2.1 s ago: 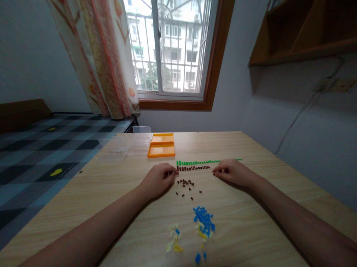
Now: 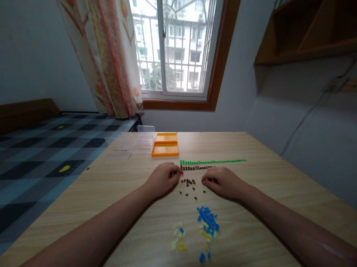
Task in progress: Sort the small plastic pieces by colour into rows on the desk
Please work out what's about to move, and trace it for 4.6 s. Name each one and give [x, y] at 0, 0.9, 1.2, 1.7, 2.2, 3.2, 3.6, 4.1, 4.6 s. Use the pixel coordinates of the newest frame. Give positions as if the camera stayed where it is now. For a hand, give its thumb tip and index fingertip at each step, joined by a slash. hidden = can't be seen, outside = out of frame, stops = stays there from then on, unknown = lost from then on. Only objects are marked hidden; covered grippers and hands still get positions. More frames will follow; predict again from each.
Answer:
small brown plastic piece: [202, 182] [220, 165] [218, 167] [218, 167] hidden hidden hidden [218, 167] [218, 167]
small brown plastic piece: hidden hidden hidden hidden hidden [201, 180] [201, 181] [222, 164] [222, 166]
right hand: [205, 182]/[203, 185] [221, 166]/[220, 168] [219, 167]/[218, 170] [219, 167]/[217, 168] [205, 178]/[199, 178] [203, 180]/[201, 184] [203, 182]/[202, 183] [222, 165]/[221, 167] [223, 167]/[222, 168]

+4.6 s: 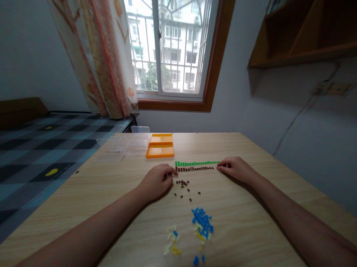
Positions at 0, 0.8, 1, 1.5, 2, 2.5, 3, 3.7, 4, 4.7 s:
small brown plastic piece: hidden hidden hidden [188, 182] [203, 182] [203, 182] [219, 167] stops
right hand: [219, 168]/[217, 169] [217, 168]/[215, 169] [216, 166]/[214, 167] [194, 186]/[186, 183] [208, 177]/[202, 179] [205, 182]/[204, 184] [221, 167]/[220, 170] [218, 167]/[217, 170] [215, 167]/[212, 168] [193, 187]/[188, 187]

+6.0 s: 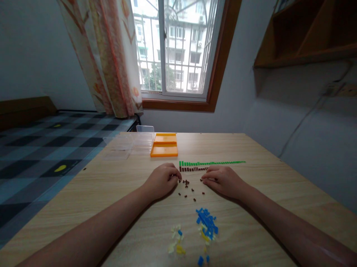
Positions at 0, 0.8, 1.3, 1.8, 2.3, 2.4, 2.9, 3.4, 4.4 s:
small brown plastic piece: [201, 180] [224, 168] stops
small brown plastic piece: [193, 190] [193, 190] [193, 190] [193, 190] [193, 190] [193, 190] [193, 190] [221, 179] [226, 167]
right hand: [204, 181]/[202, 183] [225, 168]/[223, 170] [225, 168]/[222, 170] [224, 168]/[222, 170] [225, 168]/[223, 169] [224, 167]/[223, 169] [197, 193]/[193, 195] [226, 179]/[223, 183] [227, 167]/[226, 168]

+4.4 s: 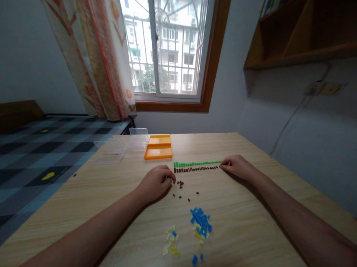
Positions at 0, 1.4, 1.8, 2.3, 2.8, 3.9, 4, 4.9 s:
small brown plastic piece: hidden hidden hidden [183, 183] [188, 185] [206, 184] [205, 183] [224, 167]
right hand: [221, 166]/[220, 168] [221, 166]/[218, 168] [222, 167]/[219, 168] [198, 182]/[191, 182] [195, 186]/[188, 187] [207, 184]/[207, 186] [208, 185]/[208, 186] [225, 168]/[223, 170]

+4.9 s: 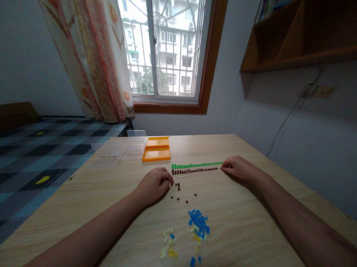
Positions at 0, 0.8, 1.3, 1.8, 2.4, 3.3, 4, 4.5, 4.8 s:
small brown plastic piece: hidden hidden [179, 184] [178, 185] [200, 181] hidden [221, 167] stops
left hand: [165, 182]/[173, 186] [165, 182]/[173, 186] [166, 182]/[173, 187] [168, 182]/[173, 187] [173, 183]/[183, 183] [168, 183]/[177, 186] stops
right hand: [223, 169]/[221, 172] [220, 168]/[219, 170] [202, 177]/[197, 178] [190, 187]/[177, 185] [202, 182]/[200, 185] unknown

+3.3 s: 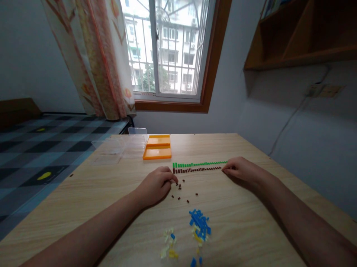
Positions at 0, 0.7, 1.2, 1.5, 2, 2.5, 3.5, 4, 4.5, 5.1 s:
small brown plastic piece: [184, 180] [184, 180] [184, 180] [184, 180] [184, 180] [185, 181] [227, 166] [224, 166] [224, 166] hidden
left hand: [168, 182]/[177, 185] [167, 182]/[177, 185] [168, 181]/[177, 185] [168, 181]/[177, 185] [171, 181]/[181, 182] [173, 184]/[185, 180] [170, 177]/[178, 178] [170, 177]/[177, 178] [171, 176]/[177, 178] [167, 181]/[174, 186]

